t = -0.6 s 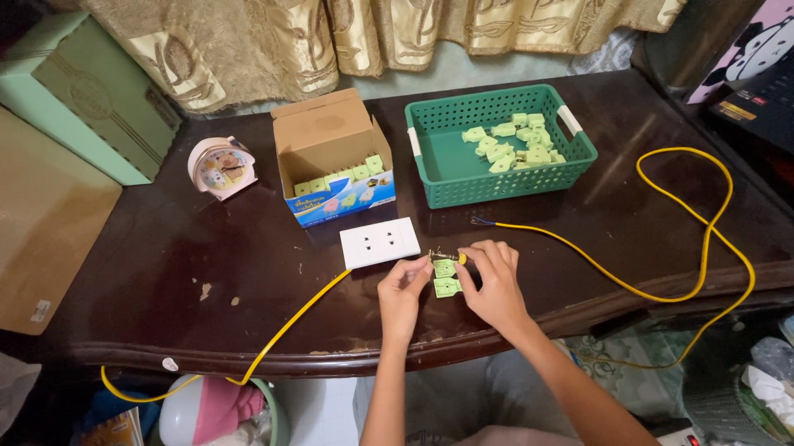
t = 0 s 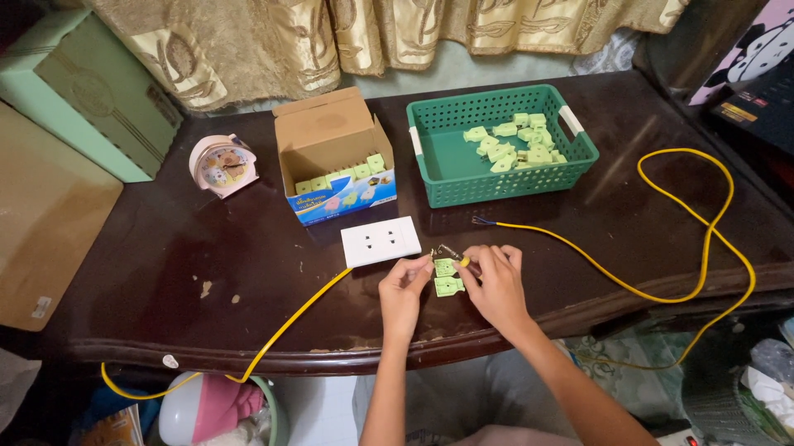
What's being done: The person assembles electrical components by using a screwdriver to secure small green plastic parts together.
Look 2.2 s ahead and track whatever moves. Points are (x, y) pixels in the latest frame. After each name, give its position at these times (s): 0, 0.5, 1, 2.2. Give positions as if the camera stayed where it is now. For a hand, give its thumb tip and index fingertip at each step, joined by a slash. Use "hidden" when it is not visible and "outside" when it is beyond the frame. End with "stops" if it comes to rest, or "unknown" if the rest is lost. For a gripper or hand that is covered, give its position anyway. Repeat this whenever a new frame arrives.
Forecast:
red and yellow screwdriver: (468, 264) (496, 238) (528, 211) (534, 216)
right hand: (458, 268)/(467, 261) (486, 242)/(498, 238) (522, 216)/(525, 208) (496, 246)/(495, 244)

